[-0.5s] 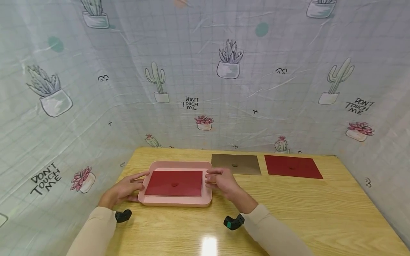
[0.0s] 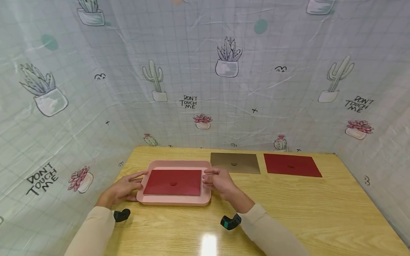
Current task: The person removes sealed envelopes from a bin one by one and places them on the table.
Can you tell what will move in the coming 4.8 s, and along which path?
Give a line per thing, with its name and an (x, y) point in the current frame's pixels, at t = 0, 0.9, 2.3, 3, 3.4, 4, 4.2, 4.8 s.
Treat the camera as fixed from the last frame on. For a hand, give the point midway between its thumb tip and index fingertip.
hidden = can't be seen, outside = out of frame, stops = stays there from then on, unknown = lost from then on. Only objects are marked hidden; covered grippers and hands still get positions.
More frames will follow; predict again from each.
dark red envelope: (173, 183) (173, 183) (171, 184) (171, 181) (171, 180) (175, 177) (177, 176) (182, 175)
right hand: (203, 176) (199, 172) (198, 175) (193, 176) (192, 176) (198, 174) (201, 173) (207, 171)

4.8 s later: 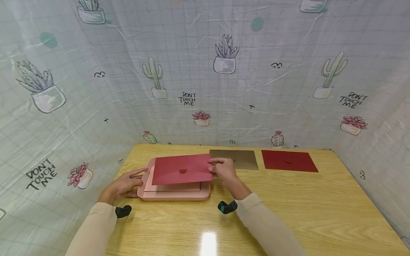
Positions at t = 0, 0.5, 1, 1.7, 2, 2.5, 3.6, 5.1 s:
dark red envelope: (183, 169) (188, 169) (197, 169) (206, 168) (210, 168) (218, 168) (236, 168) (256, 169)
right hand: (207, 165) (213, 165) (222, 165) (230, 164) (234, 164) (242, 164) (260, 164) (277, 166)

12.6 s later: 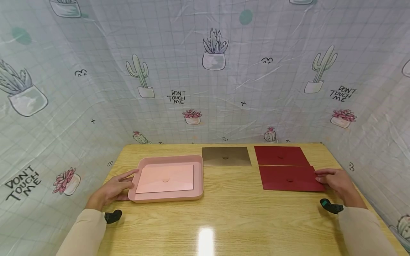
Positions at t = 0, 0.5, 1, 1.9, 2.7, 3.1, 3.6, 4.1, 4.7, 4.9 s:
right hand: (315, 178) (315, 177) (316, 177) (316, 176) (320, 176) (311, 172) (286, 167) (269, 165) (253, 166) (249, 166)

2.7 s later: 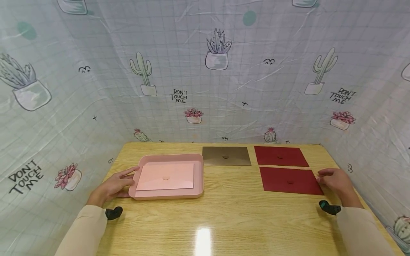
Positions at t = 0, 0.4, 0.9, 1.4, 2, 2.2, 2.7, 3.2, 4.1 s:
right hand: (319, 177) (310, 173) (286, 167) (269, 165) (253, 166) (250, 166) (237, 164) (225, 164) (203, 168)

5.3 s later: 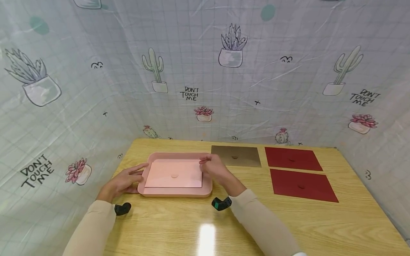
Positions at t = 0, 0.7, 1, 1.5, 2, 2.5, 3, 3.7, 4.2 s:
pink envelope: (174, 174) (174, 174) (172, 172) (170, 169) (172, 169) (183, 163) (196, 161) (213, 159) (220, 160)
right hand: (198, 163) (196, 162) (197, 163) (192, 162) (195, 160) (207, 156) (221, 154) (238, 153) (246, 154)

